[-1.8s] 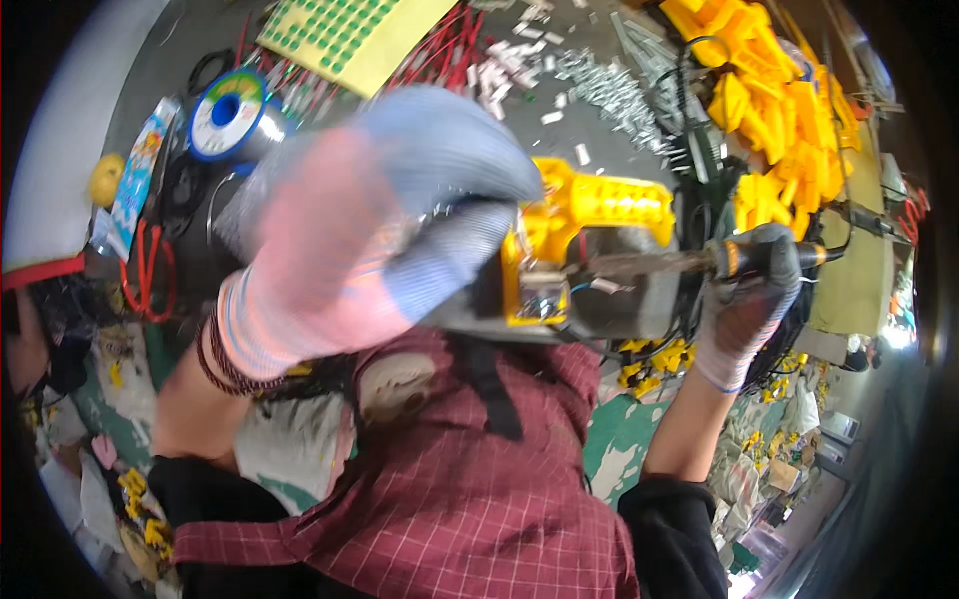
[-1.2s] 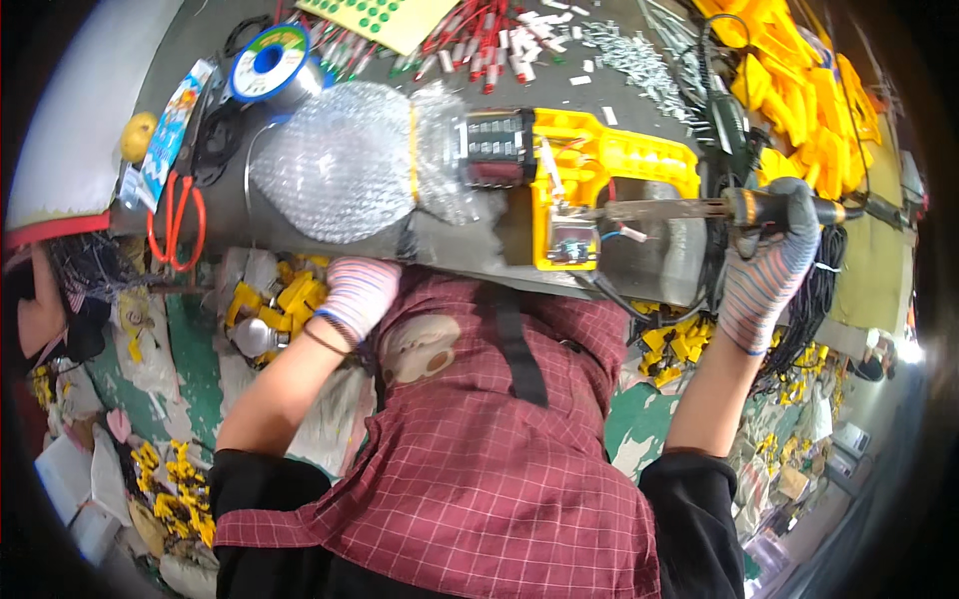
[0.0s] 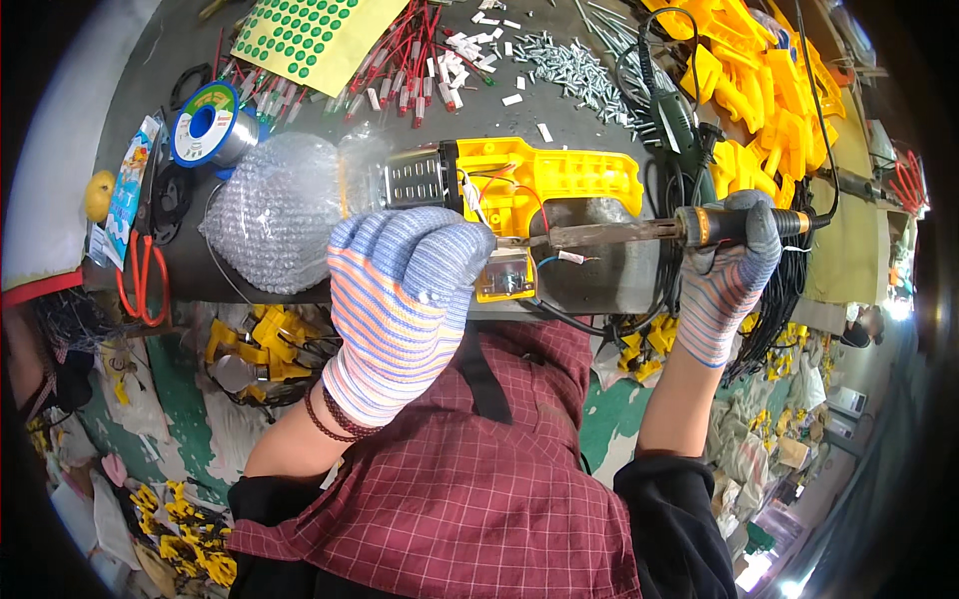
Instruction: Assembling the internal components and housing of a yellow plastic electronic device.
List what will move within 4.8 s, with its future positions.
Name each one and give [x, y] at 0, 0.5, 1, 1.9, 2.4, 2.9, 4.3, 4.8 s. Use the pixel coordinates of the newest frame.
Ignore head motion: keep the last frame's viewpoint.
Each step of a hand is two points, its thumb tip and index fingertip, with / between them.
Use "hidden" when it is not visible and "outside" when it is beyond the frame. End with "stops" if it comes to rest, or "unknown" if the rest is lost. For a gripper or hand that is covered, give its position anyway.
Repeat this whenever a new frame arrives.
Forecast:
soldering iron with black and orange handle: [689, 228] [686, 227] [687, 228] [691, 249] [694, 265] [694, 267] [691, 208] [691, 209]
left hand: [472, 255]/[471, 237] [453, 253]/[446, 242] [480, 267]/[486, 244] [584, 207]/[598, 198] [574, 254]/[592, 248] [562, 253]/[580, 261] [527, 115]/[528, 108] [523, 135]/[533, 126]
right hand: [759, 211]/[749, 208] [760, 213]/[748, 206] [759, 213]/[749, 209] [766, 234]/[753, 223] [773, 269]/[763, 249] [776, 274]/[766, 250] [755, 192]/[744, 188] [758, 194]/[745, 190]

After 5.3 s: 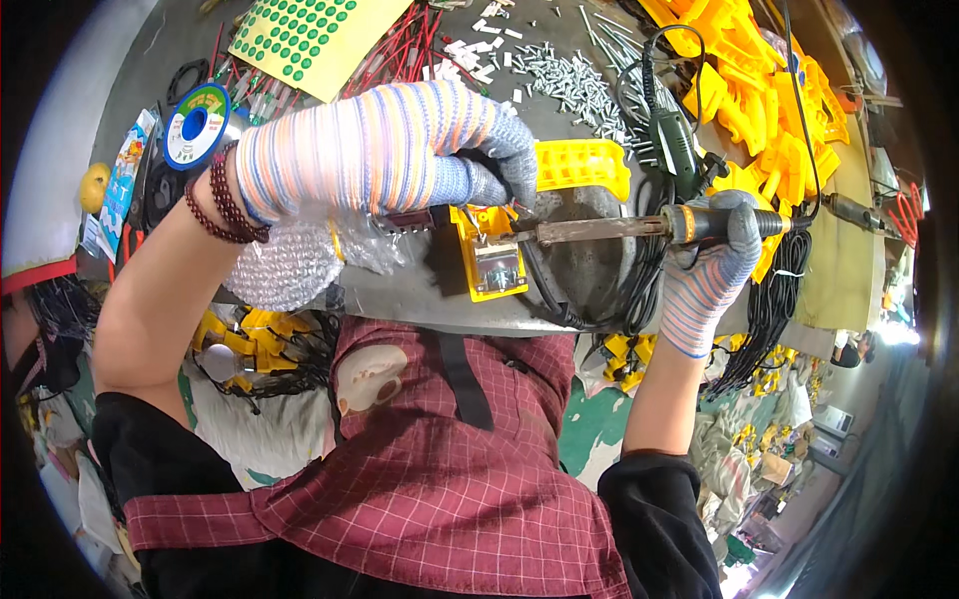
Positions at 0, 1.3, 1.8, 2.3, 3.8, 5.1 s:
soldering iron with black and orange handle: [677, 225] [675, 226] [669, 220] [671, 214] [680, 230] outside
left hand: [483, 202]/[505, 197] [507, 236]/[521, 191] [510, 233]/[526, 194] [505, 227]/[519, 192] [512, 239]/[525, 201] [518, 254]/[528, 205]
right hand: [744, 212]/[730, 206] [739, 227]/[725, 204] [729, 219]/[717, 199] [726, 210]/[717, 191] [741, 229]/[731, 203] [607, 6]/outside

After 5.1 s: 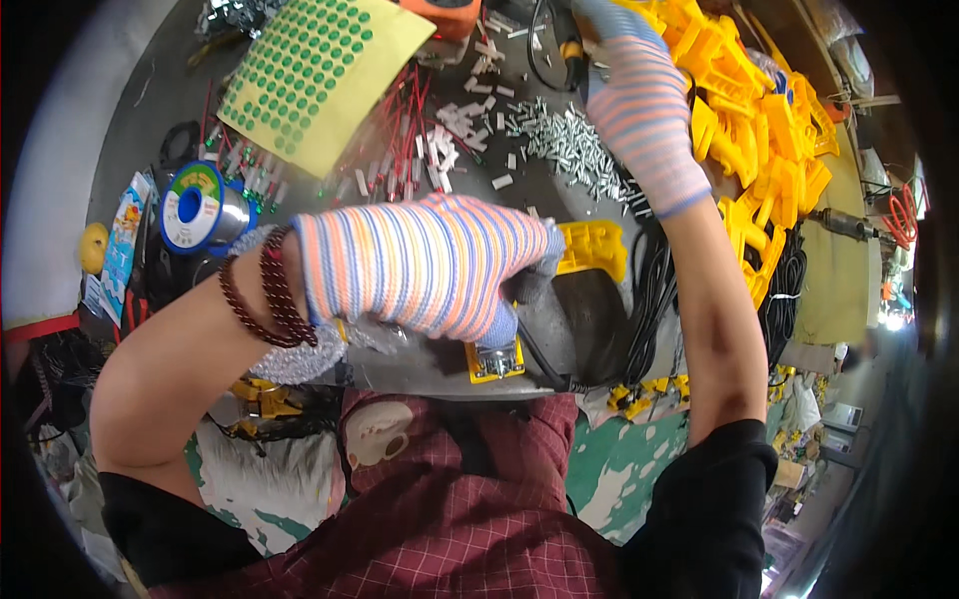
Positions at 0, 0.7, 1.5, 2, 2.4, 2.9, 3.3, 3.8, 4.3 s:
yellow device housing with bubble-wrapped head: [435, 292] [435, 292] [435, 292] [421, 270] [425, 267] [425, 267] [423, 266] [426, 267] [416, 267]
left hand: [513, 339]/[521, 286] [497, 325]/[505, 289] [508, 321]/[507, 284] [489, 381]/[471, 359] [488, 371]/[478, 357] [488, 375]/[476, 361] [488, 372]/[476, 360] [488, 370]/[477, 358] [479, 372]/[462, 342]
right hand: [595, 59]/[590, 8] [498, 390]/[508, 363] [511, 381]/[514, 359] [500, 314]/[514, 296] [489, 289]/[506, 263] [489, 318]/[497, 303] [483, 311]/[492, 288] [542, 331]/[525, 312] [519, 348]/[523, 331]

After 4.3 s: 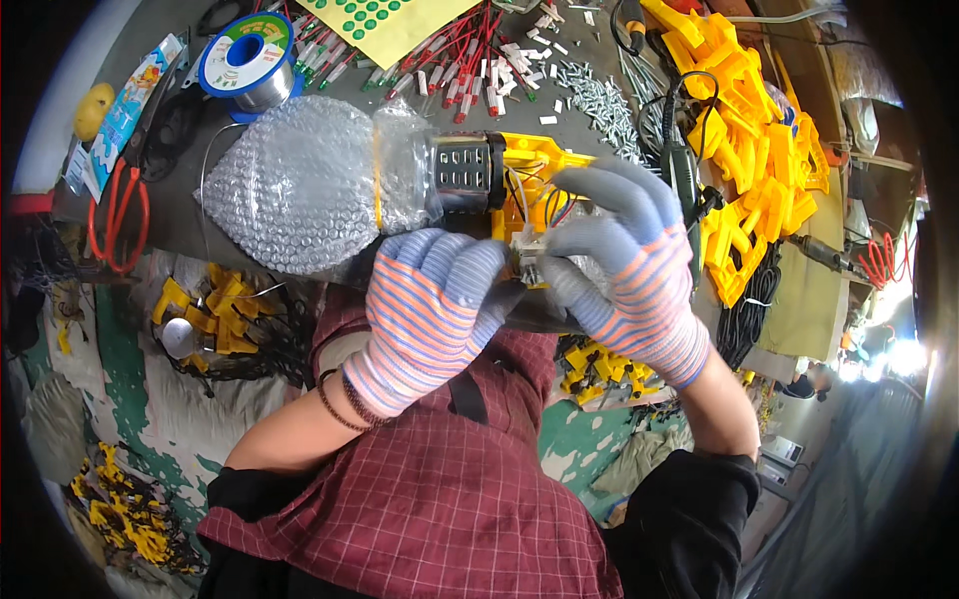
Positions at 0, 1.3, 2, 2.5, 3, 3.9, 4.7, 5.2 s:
yellow device housing with bubble-wrapped head: [457, 175] [448, 168] [439, 175] [439, 179] [430, 176] stops
black power cord with plug: [680, 261] [680, 261] [680, 261] [693, 263] [713, 257] [712, 255] [713, 251] [714, 248]
left hand: [503, 290]/[502, 250] [471, 226]/[479, 194] [496, 321]/[515, 258] [507, 284]/[521, 246] [509, 289]/[514, 251] [502, 275]/[523, 230] [498, 279]/[532, 229] [497, 283]/[518, 229]
right hand: [558, 263]/[573, 241] [513, 282]/[547, 255] [531, 285]/[553, 260] [572, 268]/[572, 224] [556, 234]/[540, 219] [550, 235]/[550, 232] [549, 229]/[544, 232] [546, 223]/[547, 232]

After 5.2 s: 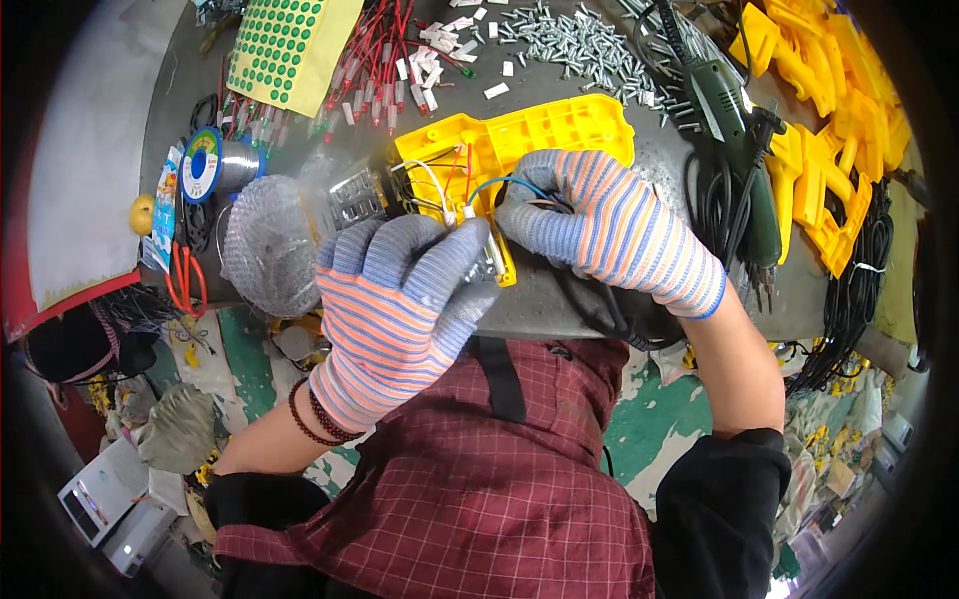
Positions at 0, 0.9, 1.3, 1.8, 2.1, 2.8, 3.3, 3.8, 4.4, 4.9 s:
yellow device housing with bubble-wrapped head: [390, 192] [398, 180] [409, 183] [405, 192] [405, 196] [400, 208] [379, 208] [373, 212] [388, 200] [388, 200]
black power cord with plug: [716, 225] [715, 223] [730, 230] [714, 266] [720, 235] hidden [697, 26] [683, 47] [667, 45] [655, 65]
yellow sheet of green dot stickers: [289, 48] [289, 48] [289, 48] [289, 48] [289, 48] [289, 48] [289, 48] [289, 48] [242, 40] [262, 44]
left hand: [474, 291]/[471, 232] [473, 289]/[467, 237] [480, 296]/[480, 230] [481, 305]/[471, 256] [476, 314]/[477, 257] [440, 279]/[477, 262] [446, 273]/[486, 262] [438, 274]/[482, 256] [318, 33]/[306, 33] [245, 189]/[237, 163]
right hand: [507, 218]/[532, 222] [516, 217]/[517, 208] [506, 214]/[515, 198] [718, 128]/[737, 132] [712, 220]/[758, 186] unknown

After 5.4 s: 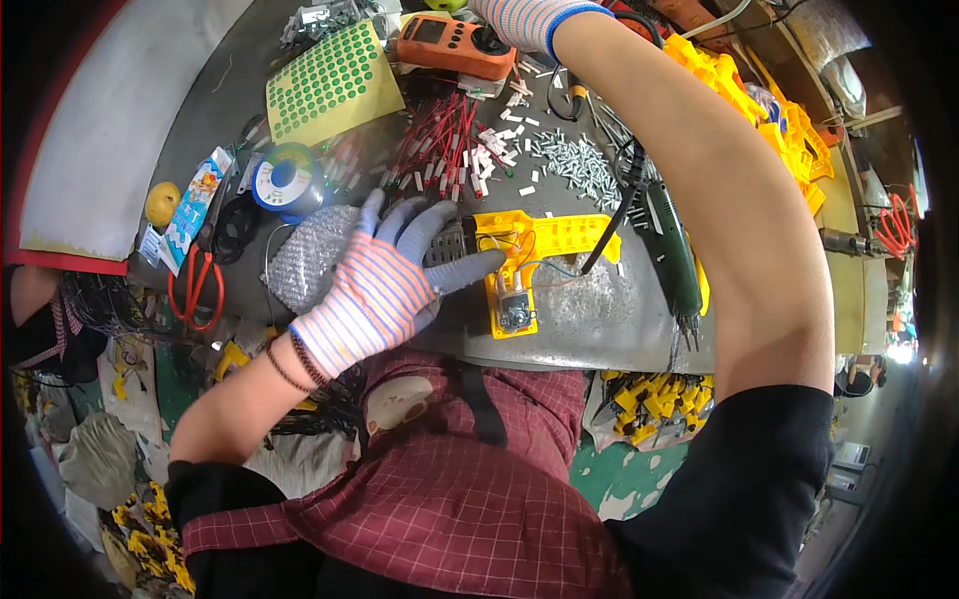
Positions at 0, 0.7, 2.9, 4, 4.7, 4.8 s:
yellow device housing with bubble-wrapped head: [457, 247] [457, 255] [464, 263] [468, 275] stops
black power cord with plug: [629, 180] [651, 174] [645, 163] [741, 276] [700, 303] [706, 293]
left hand: [429, 292]/[485, 257] [466, 282]/[491, 263] [464, 287]/[499, 265] [510, 358]/[520, 328] [504, 364]/[505, 336] [501, 360]/[506, 335]
right hand: [497, 25]/[505, 21] [513, 32]/[508, 25] [511, 17]/[509, 18] [758, 184]/[761, 158] [654, 352]/[655, 330] [663, 325]/[673, 303]

